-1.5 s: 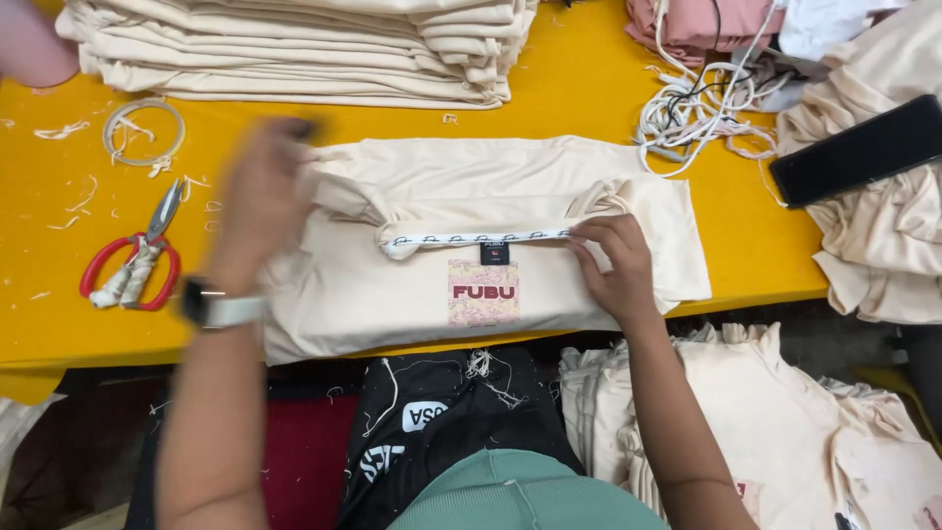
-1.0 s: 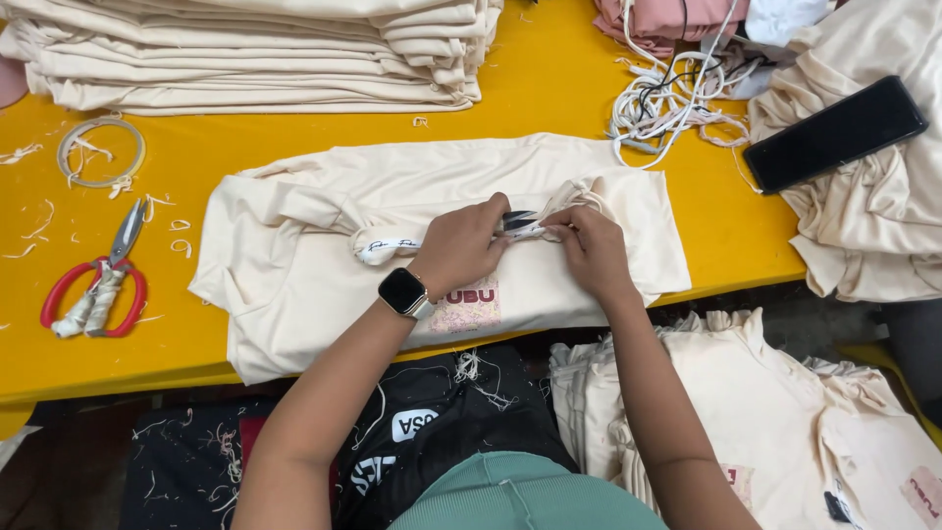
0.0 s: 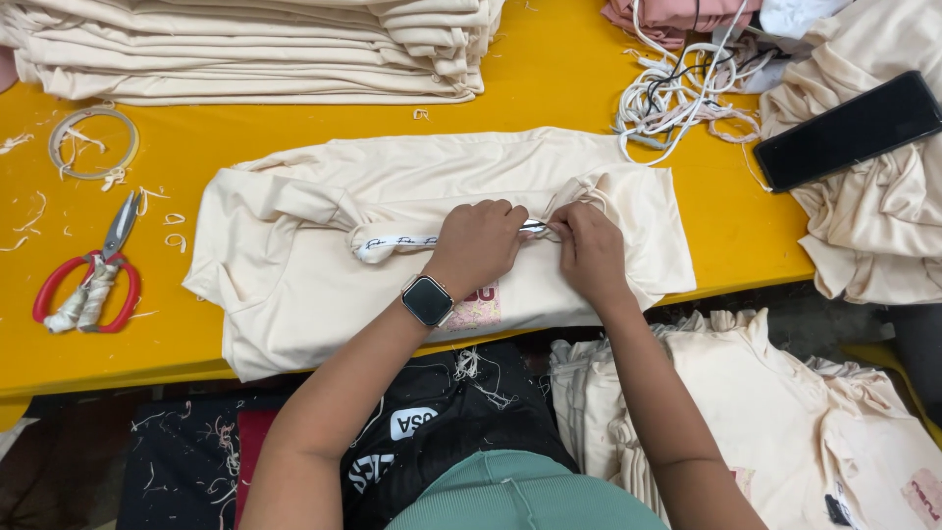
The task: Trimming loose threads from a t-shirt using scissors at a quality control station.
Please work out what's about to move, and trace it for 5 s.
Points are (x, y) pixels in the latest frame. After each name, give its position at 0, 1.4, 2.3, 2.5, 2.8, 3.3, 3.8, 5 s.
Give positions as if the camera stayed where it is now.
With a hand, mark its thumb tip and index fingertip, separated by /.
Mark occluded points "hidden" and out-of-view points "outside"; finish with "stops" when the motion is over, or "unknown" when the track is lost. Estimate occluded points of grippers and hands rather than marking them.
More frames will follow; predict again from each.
black thread snips: (523, 228) (536, 231) (516, 166) (534, 215) (507, 178) (503, 220) (528, 228) (124, 260)
left hand: (527, 231)/(519, 218) (513, 228)/(526, 223) (508, 181)/(514, 170) (526, 227)/(528, 216) (521, 185)/(527, 181) (508, 227)/(502, 215) (520, 231)/(517, 221) (541, 246)/(534, 223)
right hand: (552, 221)/(556, 224) (541, 232)/(542, 228) (536, 233)/(543, 230) (533, 233)/(542, 229) (533, 231)/(542, 228) (537, 229)/(535, 229) (545, 221)/(544, 222) (568, 233)/(569, 234)

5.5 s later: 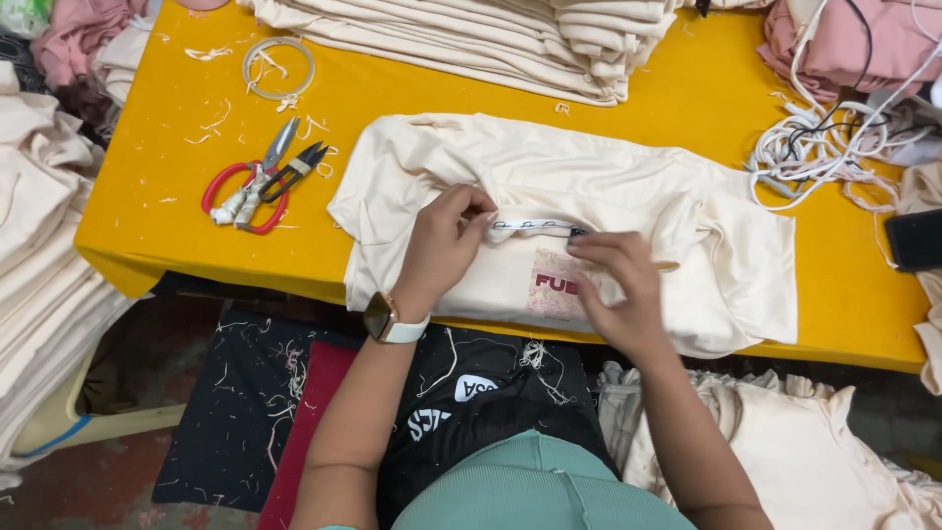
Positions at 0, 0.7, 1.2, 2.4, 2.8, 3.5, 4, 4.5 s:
black thread snips: (293, 172) (293, 172) (293, 172) (299, 161) (430, 214) (427, 198) (511, 227) (317, 179)
left hand: (493, 215)/(492, 209) (498, 234)/(501, 230) (490, 216)/(492, 215) (312, 181)/(277, 161) (443, 230)/(430, 197) (429, 214)/(420, 191) (511, 229)/(511, 208) (320, 187)/(312, 172)
right hand: (573, 271)/(567, 252) (507, 233)/(508, 231) (505, 238)/(509, 240) (501, 249)/(506, 226) (514, 232)/(506, 233) (547, 214)/(540, 218) (543, 221)/(537, 223) (509, 254)/(512, 225)

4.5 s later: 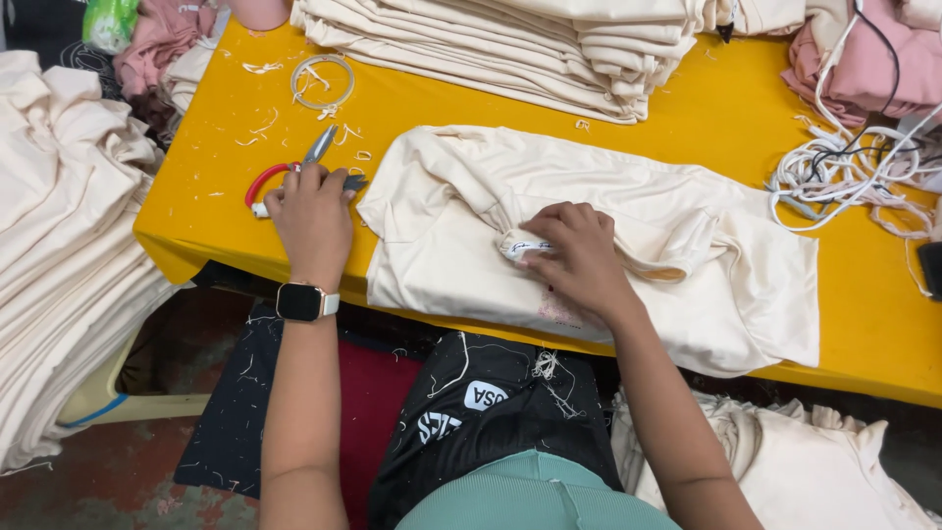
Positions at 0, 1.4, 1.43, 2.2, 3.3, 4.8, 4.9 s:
cream FUBU t-shirt: (589, 249) (583, 245) (581, 243) (575, 244) (578, 248) (569, 259) (574, 255)
left hand: (350, 191)/(344, 176) (495, 196)/(483, 112) (489, 197)/(477, 115) (664, 252)/(675, 188) (642, 171)/(621, 175) (670, 164)/(656, 107) (674, 167)/(686, 113)
right hand: (522, 259)/(526, 232) (655, 184)/(648, 169) (660, 186)/(659, 171) (667, 243)/(671, 226) (669, 285)/(638, 275) (863, 291)/(891, 262) (850, 286)/(881, 262)

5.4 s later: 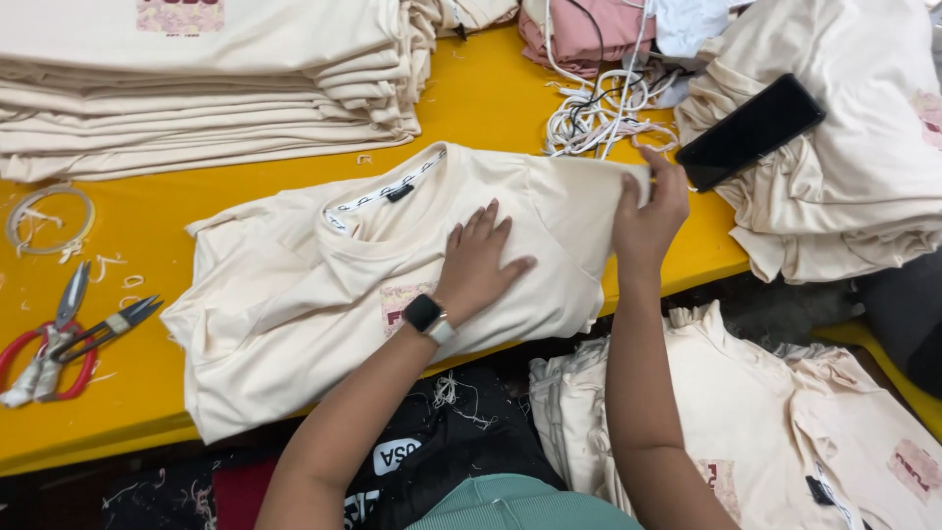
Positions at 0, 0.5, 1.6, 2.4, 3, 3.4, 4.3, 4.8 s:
cream FUBU t-shirt: (405, 280) (386, 286) (373, 297) (372, 296) (359, 308) (368, 297) (345, 302) (351, 294)
red-handled scissors: (53, 346) (53, 346) (53, 346) (53, 346) (53, 346) (53, 346) outside (281, 389)
left hand: (533, 262)/(509, 223) (410, 321)/(396, 252) (376, 319)/(387, 291) (342, 334)/(332, 282) (323, 333)/(355, 313) (328, 364)/(346, 320) (15, 377)/outside (293, 420)/(294, 365)
right hand: (627, 176)/(644, 146) (485, 271)/(465, 240) (539, 312)/(500, 294) (560, 286)/(531, 271) (583, 292)/(556, 344) (574, 293)/(554, 241) (409, 314)/(431, 260) (429, 303)/(445, 253)

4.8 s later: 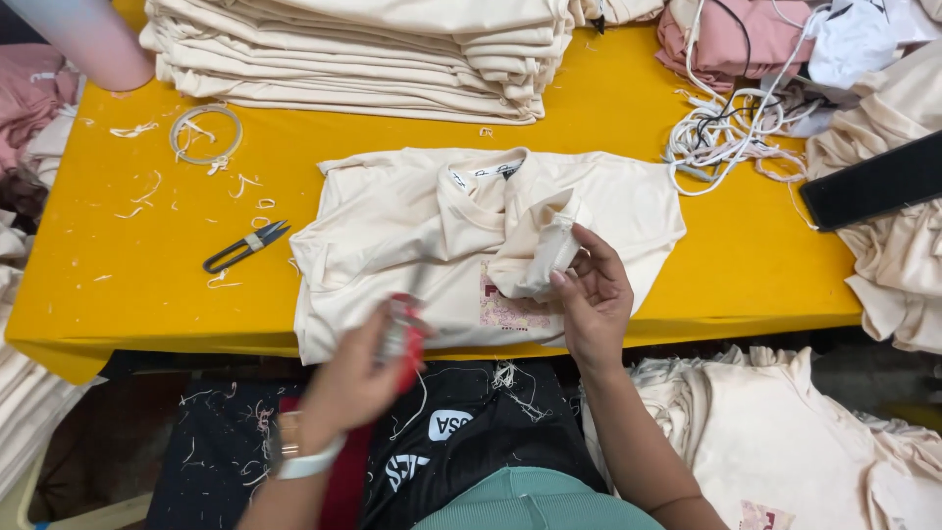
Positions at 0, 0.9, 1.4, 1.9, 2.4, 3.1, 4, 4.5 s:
red-handled scissors: (402, 324) (522, 316) (521, 319) (525, 317) (519, 324) (526, 314) (521, 319) (518, 322)
left hand: (411, 354)/(418, 304) (507, 354)/(517, 309) (506, 358)/(517, 319) (511, 350)/(523, 311) (504, 360)/(512, 320) (511, 352)/(523, 302) (510, 353)/(525, 305) (503, 357)/(515, 317)
right hand: (552, 274)/(578, 230) (560, 290)/(592, 242) (554, 293)/(589, 246) (552, 297)/(584, 249) (568, 283)/(601, 231) (562, 290)/(602, 241) stops

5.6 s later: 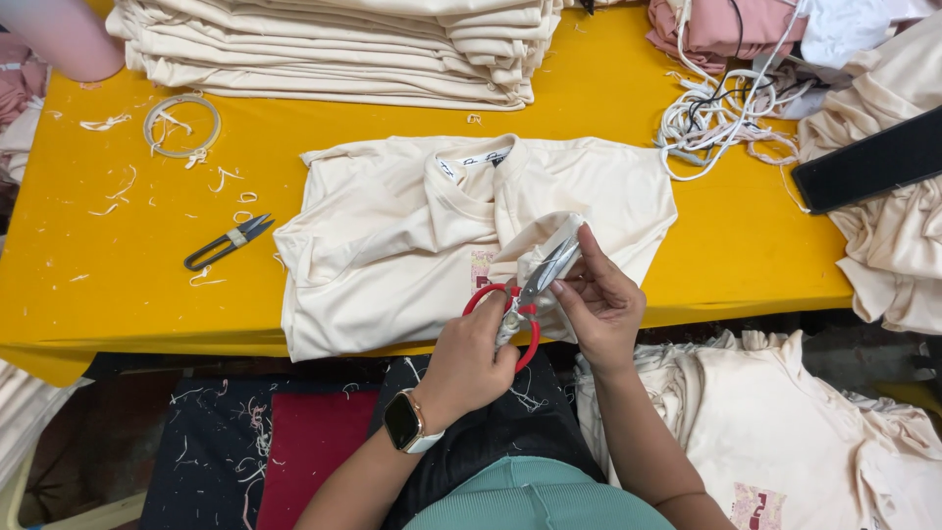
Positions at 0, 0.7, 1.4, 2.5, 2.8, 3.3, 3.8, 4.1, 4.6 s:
cream FUBU t-shirt: (471, 243) (470, 244) (473, 247) (522, 237) (521, 244) (488, 213) (494, 222) (490, 240) (503, 233)
red-handled scissors: (518, 306) (520, 307) (478, 281) (174, 227) stops
left hand: (502, 344)/(512, 297) (510, 347)/(517, 304) (496, 305)/(498, 266) (244, 203)/(256, 197) (392, 195)/(377, 179) (272, 152)/(230, 121) (246, 90)/(219, 38) (469, 138)/(473, 111) (448, 157)/(460, 151)
right hand: (551, 285)/(586, 231) (555, 282)/(588, 232) (565, 278)/(586, 220) (723, 305)/(735, 301) (587, 200)/(577, 159) (419, 98)/(432, 37) (372, 201)/(386, 131) (564, 202)/(573, 166) (495, 296)/(494, 300)

